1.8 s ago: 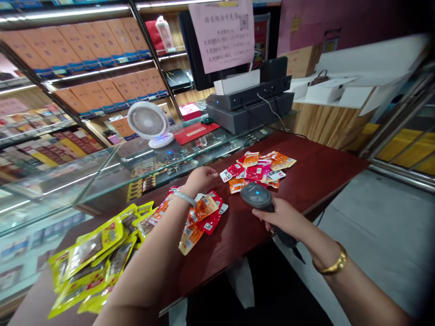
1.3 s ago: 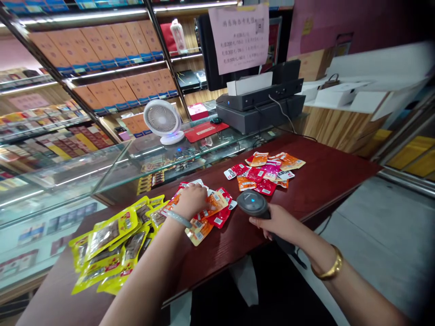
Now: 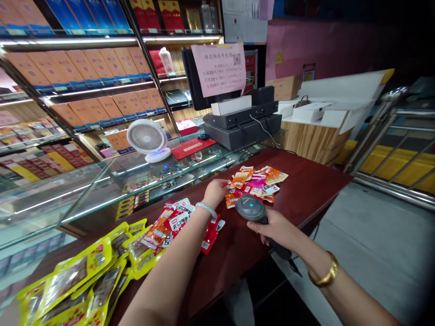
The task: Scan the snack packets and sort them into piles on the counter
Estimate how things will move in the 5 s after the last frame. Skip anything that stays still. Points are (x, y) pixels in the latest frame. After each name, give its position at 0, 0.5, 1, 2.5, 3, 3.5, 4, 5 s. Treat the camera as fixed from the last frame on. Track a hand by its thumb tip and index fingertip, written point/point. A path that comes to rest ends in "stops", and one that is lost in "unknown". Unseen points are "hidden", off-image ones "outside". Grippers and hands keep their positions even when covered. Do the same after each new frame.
black handheld barcode scanner: (253, 211) (244, 220) (236, 225) (263, 213) (254, 227) (247, 234) (247, 230) (251, 223)
red and white snack packet: (212, 215) (212, 215) (211, 208) (252, 184) (252, 186) (252, 186) (252, 186) hidden
red and white snack packet: hidden hidden hidden hidden (210, 215) (210, 215) (216, 215) (251, 183)
left hand: (228, 187)/(229, 184) (207, 226)/(204, 210) (206, 209)/(199, 203) (240, 191)/(239, 180) (212, 230)/(205, 219) (204, 224)/(196, 217) (207, 218)/(208, 211) (244, 182)/(238, 178)
right hand: (247, 224)/(249, 220) (238, 234)/(241, 230) (229, 240)/(233, 235) (254, 223)/(260, 225) (248, 243)/(253, 242) (240, 252)/(245, 249) (240, 246)/(245, 244) (243, 238)/(247, 236)

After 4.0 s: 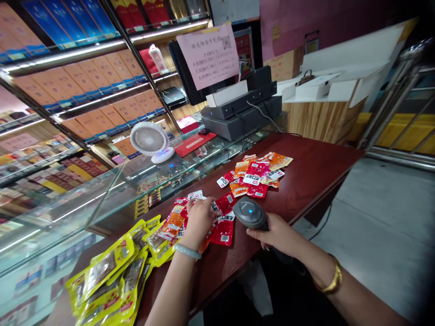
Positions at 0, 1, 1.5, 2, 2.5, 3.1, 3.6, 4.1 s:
black handheld barcode scanner: (252, 216) (256, 209) (257, 213) (258, 214) (254, 222) (260, 209) (259, 212) (247, 216)
red and white snack packet: (222, 206) (254, 171) (251, 174) (251, 174) (251, 174) hidden hidden hidden
red and white snack packet: (224, 231) (224, 231) (225, 229) (228, 222) (224, 198) (246, 171) (251, 171) (251, 171)
left hand: (214, 208)/(214, 202) (247, 171)/(241, 168) (225, 217)/(216, 213) (223, 218)/(218, 215) (217, 200)/(216, 196) (243, 170)/(239, 169) (236, 168)/(234, 163) (196, 203)/(189, 204)
right hand: (246, 231)/(251, 229) (249, 224)/(253, 221) (251, 226)/(257, 227) (252, 229)/(257, 229) (249, 240)/(254, 237) (255, 223)/(256, 218) (255, 226)/(259, 222) (242, 232)/(248, 229)

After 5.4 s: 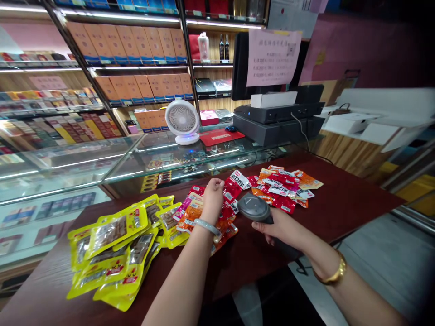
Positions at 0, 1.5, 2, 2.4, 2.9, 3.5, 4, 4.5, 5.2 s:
black handheld barcode scanner: (257, 210) (256, 217) (264, 218) (262, 215) (263, 214) (259, 213) (266, 214) (276, 216) (287, 219)
red and white snack packet: (235, 186) (262, 193) (262, 193) (262, 193) (262, 193) (262, 193) (262, 193) (262, 193) hidden
red and white snack packet: (229, 208) (238, 192) (243, 197) (240, 197) (240, 197) (240, 197) (246, 201) (253, 194) (273, 193)
red and white snack packet: hidden hidden (216, 193) (216, 193) (223, 191) (234, 189) (242, 196) (248, 190) (265, 187)
left hand: (224, 182)/(223, 185) (227, 189)/(228, 191) (248, 198)/(248, 188) (220, 196)/(206, 183) (223, 192)/(218, 177) (234, 188)/(229, 179) (245, 212)/(238, 190) (262, 237)/(255, 196) (267, 212)/(261, 185)
right hand: (250, 225)/(254, 222) (250, 237)/(253, 230) (257, 232)/(260, 228) (256, 232)/(260, 228) (256, 228)/(260, 225) (253, 228)/(255, 224) (260, 229)/(261, 223) (269, 230)/(269, 225) (283, 235)/(285, 233)

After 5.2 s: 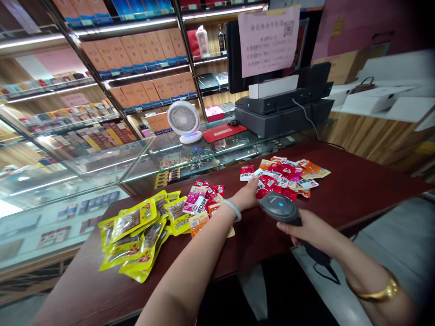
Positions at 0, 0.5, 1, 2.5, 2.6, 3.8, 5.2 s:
black handheld barcode scanner: (281, 209) (263, 210) (261, 216) (252, 239) (251, 240) (267, 217) (269, 231)
red and white snack packet: (261, 184) (245, 202) (245, 202) (245, 202) (245, 202) hidden hidden
orange snack packet: hidden (221, 215) (226, 203) (252, 183) (252, 183) (252, 183) hidden
orange snack packet: (199, 224) (199, 224) (199, 224) (202, 235) (202, 235) (241, 204) (268, 177)
orange snack packet: hidden (220, 225) (220, 225) (220, 225) (220, 225) hidden (239, 216)
left hand: (266, 203)/(260, 178) (218, 220)/(215, 203) (223, 206)/(216, 197) (201, 237)/(185, 229) (205, 241)/(187, 237) (241, 215)/(234, 211) (228, 215)/(225, 214)
right hand: (275, 224)/(279, 222) (261, 228)/(263, 220) (258, 234)/(256, 221) (246, 261)/(249, 253) (245, 262)/(248, 255) (261, 234)/(262, 229) (263, 251)/(267, 247)

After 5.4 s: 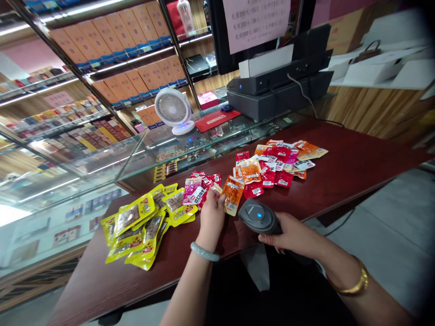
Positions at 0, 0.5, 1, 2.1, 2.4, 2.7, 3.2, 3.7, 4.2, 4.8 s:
black handheld barcode scanner: (261, 218) (267, 210) (273, 210) (255, 215) (253, 212) (268, 205) (287, 198) (276, 206) (257, 211) (258, 194)
orange snack packet: (232, 195) (243, 179) (252, 168) (247, 169) (247, 169) (247, 169) hidden hidden hidden hidden
red and white snack packet: (200, 197) (200, 197) (200, 197) (220, 199) (226, 200) (234, 183) (271, 152) (265, 161) stops
magenta snack packet: (192, 190) (192, 190) (192, 190) (192, 190) (192, 190) (192, 190) (192, 190) (194, 186) (197, 183) (232, 188)
left hand: (223, 196)/(221, 197) (236, 176)/(233, 178) (254, 169)/(249, 164) (222, 208)/(213, 198) (225, 208)/(219, 199) (234, 185)/(231, 179) (267, 158)/(260, 152) (207, 178)/(199, 176) (198, 192)/(190, 187) (232, 196)/(225, 187)
right hand: (256, 238)/(259, 231) (262, 227)/(266, 223) (267, 227)/(271, 223) (249, 234)/(253, 228) (249, 230)/(252, 225) (261, 220)/(264, 216) (279, 211)/(281, 208) (268, 221)/(274, 221) (250, 229)/(256, 225) (250, 209)/(256, 210)

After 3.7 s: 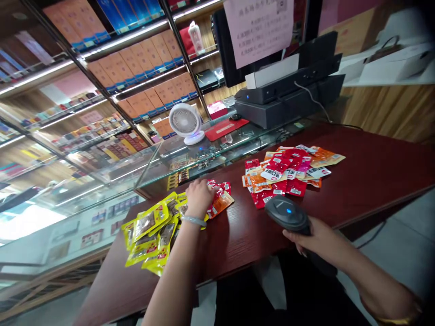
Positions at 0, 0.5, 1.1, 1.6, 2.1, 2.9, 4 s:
black handheld barcode scanner: (289, 216) (269, 221) (269, 204) (290, 200) (290, 205) (252, 206) (287, 202)
magenta snack packet: (206, 194) (208, 191) (243, 196) (273, 162) (289, 164) stops
red and white snack packet: hidden hidden (208, 195) (208, 195) (208, 195) (210, 192) (268, 171)
left hand: (218, 186)/(210, 184) (209, 200)/(202, 194) (242, 204)/(236, 196) (270, 167)/(267, 160) (266, 170)/(261, 162) (220, 196)/(211, 189) (261, 174)/(258, 166)
right hand: (280, 232)/(288, 232) (262, 240)/(268, 236) (261, 218)/(267, 220) (281, 213)/(284, 212) (281, 220)/(288, 221) (244, 221)/(253, 220) (277, 215)/(281, 214)

